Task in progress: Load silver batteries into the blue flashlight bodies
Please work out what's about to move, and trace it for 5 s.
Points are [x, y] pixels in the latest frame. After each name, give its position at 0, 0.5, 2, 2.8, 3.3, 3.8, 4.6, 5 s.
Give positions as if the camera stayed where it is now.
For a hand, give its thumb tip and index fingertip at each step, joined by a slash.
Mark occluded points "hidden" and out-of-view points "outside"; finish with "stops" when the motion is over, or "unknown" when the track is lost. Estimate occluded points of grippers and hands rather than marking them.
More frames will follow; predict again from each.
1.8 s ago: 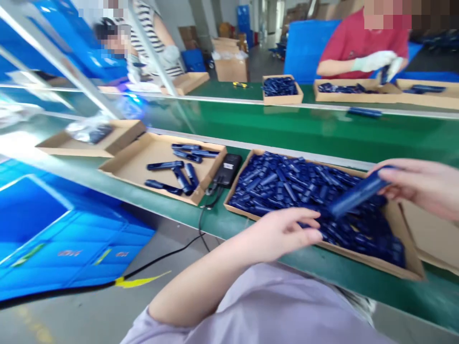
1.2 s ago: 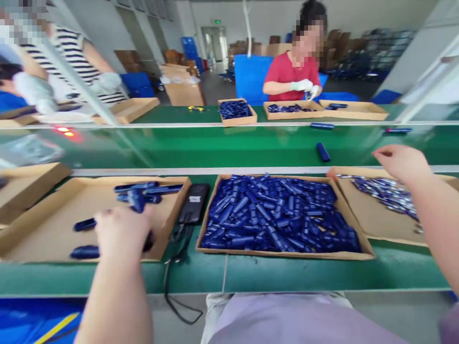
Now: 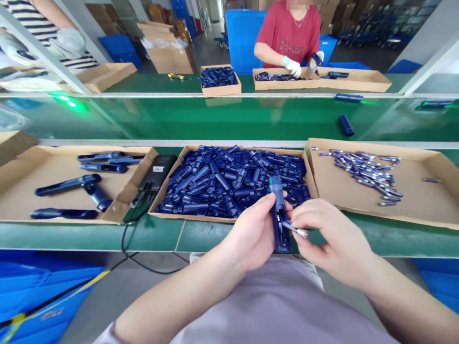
blue flashlight body: [279, 214] [273, 216] [267, 209] [299, 218] [288, 214] [282, 230] [247, 205] [238, 213]
silver battery: [296, 229] [277, 224] [259, 222] [301, 237] [284, 218] [277, 237] [248, 216] [242, 221]
silver battery: hidden hidden hidden [332, 205] [324, 191] [296, 229] [252, 216] [246, 222]
left hand: [275, 195]/[288, 194] [267, 195]/[276, 196] [260, 190]/[271, 191] [292, 209]/[293, 207] [279, 203]/[289, 206] [284, 211]/[293, 226] [253, 194]/[264, 201] [246, 201]/[255, 212]
right hand: [297, 227]/[293, 229] [286, 228]/[281, 225] [329, 195]/[328, 196] [342, 210]/[338, 206] [322, 193]/[318, 192] [314, 220]/[302, 222] [292, 195]/[283, 191] [288, 185]/[287, 180]

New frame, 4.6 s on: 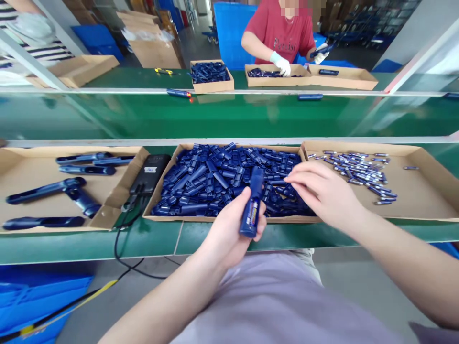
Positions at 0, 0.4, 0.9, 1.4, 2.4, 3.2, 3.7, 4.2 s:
blue flashlight body: [252, 203] [249, 209] [268, 218] [263, 214] [263, 208] [264, 214] [274, 208] [274, 210]
blue battery cover: hidden [280, 179] [261, 227] [258, 220] [262, 227] [259, 231] [271, 234] [271, 239]
left hand: [254, 192]/[265, 198] [247, 199]/[257, 210] [267, 205]/[271, 223] [254, 197]/[265, 216] [259, 204]/[270, 199] [257, 199]/[272, 217] [273, 206]/[284, 201] [275, 215]/[285, 213]
right hand: [292, 191]/[283, 188] [286, 181]/[285, 177] [279, 225]/[266, 223] [282, 239]/[254, 225] [274, 209]/[269, 213] [271, 216]/[264, 215] [268, 200]/[259, 195] [268, 200]/[256, 201]

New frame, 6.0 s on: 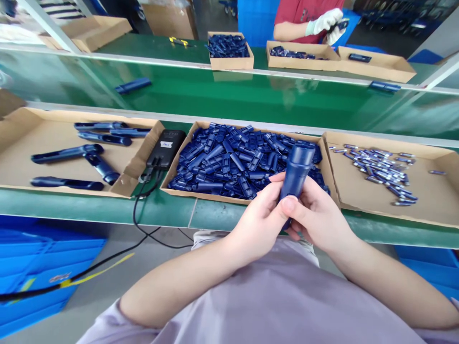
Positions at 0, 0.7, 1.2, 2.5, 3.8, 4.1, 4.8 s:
blue flashlight body: [296, 179] [283, 177] [279, 173] [293, 183] [314, 119] stops
blue flashlight body: [103, 167] [103, 167] [103, 167] [103, 167] [51, 127] [238, 151] [280, 175]
blue battery cover: hidden [282, 199] [294, 194] [288, 212] hidden hidden hidden
left hand: [300, 196]/[303, 195] [280, 181]/[290, 173] [279, 178]/[281, 172] [292, 183]/[297, 204] [101, 140]/[81, 138] [232, 164]/[229, 139] [267, 154]/[280, 155]
right hand: [280, 201]/[274, 183] [294, 191]/[286, 177] [307, 180]/[308, 178] [296, 179]/[282, 174] [367, 122]/[368, 127] [358, 158]/[359, 160] [310, 190]/[303, 186]

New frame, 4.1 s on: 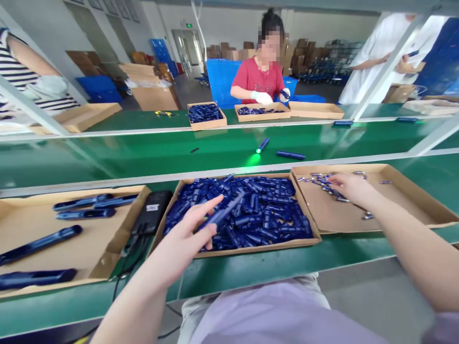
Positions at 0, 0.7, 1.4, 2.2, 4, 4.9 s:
blue flashlight body: [221, 214] [260, 225] [251, 227] [284, 252] [279, 246] [246, 227]
silver battery: hidden [280, 234] [257, 236] [275, 256] [274, 255] [243, 242]
silver battery: hidden hidden hidden [306, 198] [280, 256] [248, 242]
left hand: [218, 223]/[214, 198] [248, 203]/[259, 201] [238, 210]/[248, 212] [286, 227]/[290, 234] [285, 222]/[286, 224] [240, 213]/[251, 220]
right hand: [327, 184]/[328, 185] [287, 231]/[281, 229] [264, 262]/[256, 247] [307, 205]/[305, 203] [294, 256]/[287, 261] [271, 200]/[269, 199]

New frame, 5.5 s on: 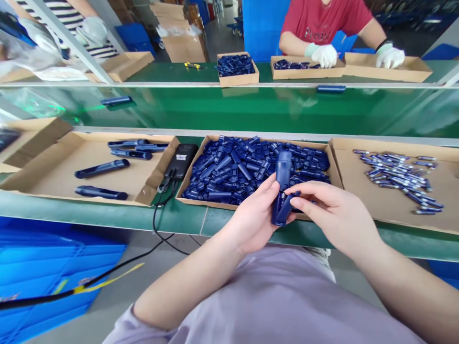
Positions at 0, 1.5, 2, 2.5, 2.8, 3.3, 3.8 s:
blue flashlight body: [282, 188] [285, 194] outside stops
blue flashlight body: [102, 168] [102, 168] [140, 164] [185, 160] [271, 200] [280, 189] [268, 181]
blue battery cover: [288, 205] [264, 210] hidden hidden hidden hidden hidden
silver battery: hidden hidden hidden hidden [358, 152] [300, 197] [282, 192]
left hand: [280, 182]/[287, 173] [260, 220]/[271, 223] unknown
right hand: [291, 199]/[284, 195] [279, 167]/[283, 168] [327, 113]/[338, 118] [358, 162]/[361, 162] [363, 156]/[364, 156] [310, 202]/[302, 204] [294, 222]/[278, 205]

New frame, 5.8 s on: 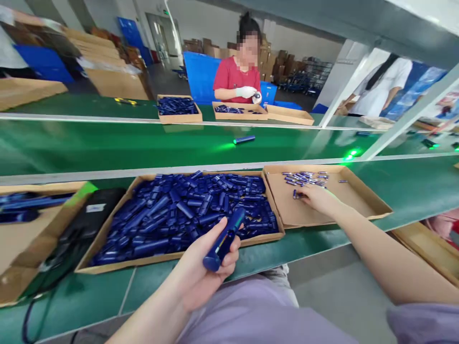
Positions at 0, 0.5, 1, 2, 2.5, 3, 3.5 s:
blue flashlight body: [224, 239] [231, 237] [224, 236] [206, 233] [215, 228] [223, 223] [224, 232]
silver battery: [221, 245] [221, 248] [221, 252] [200, 254] [210, 247] hidden hidden
silver battery: [296, 194] [266, 219] [225, 251] [204, 252] [215, 247] [225, 237] hidden
blue battery cover: hidden hidden hidden hidden [254, 202] [233, 235] [220, 254]
left hand: [229, 223]/[240, 229] [230, 218]/[238, 231] [221, 221]/[233, 230] [210, 232]/[218, 230] [214, 223]/[225, 222] [220, 224]/[230, 226] [214, 227]/[235, 237]
right hand: [305, 195]/[300, 196] [269, 215]/[264, 204] [235, 252]/[225, 236] [237, 214]/[239, 212] [251, 200]/[245, 187] [235, 229]/[235, 221] [229, 234]/[222, 222]

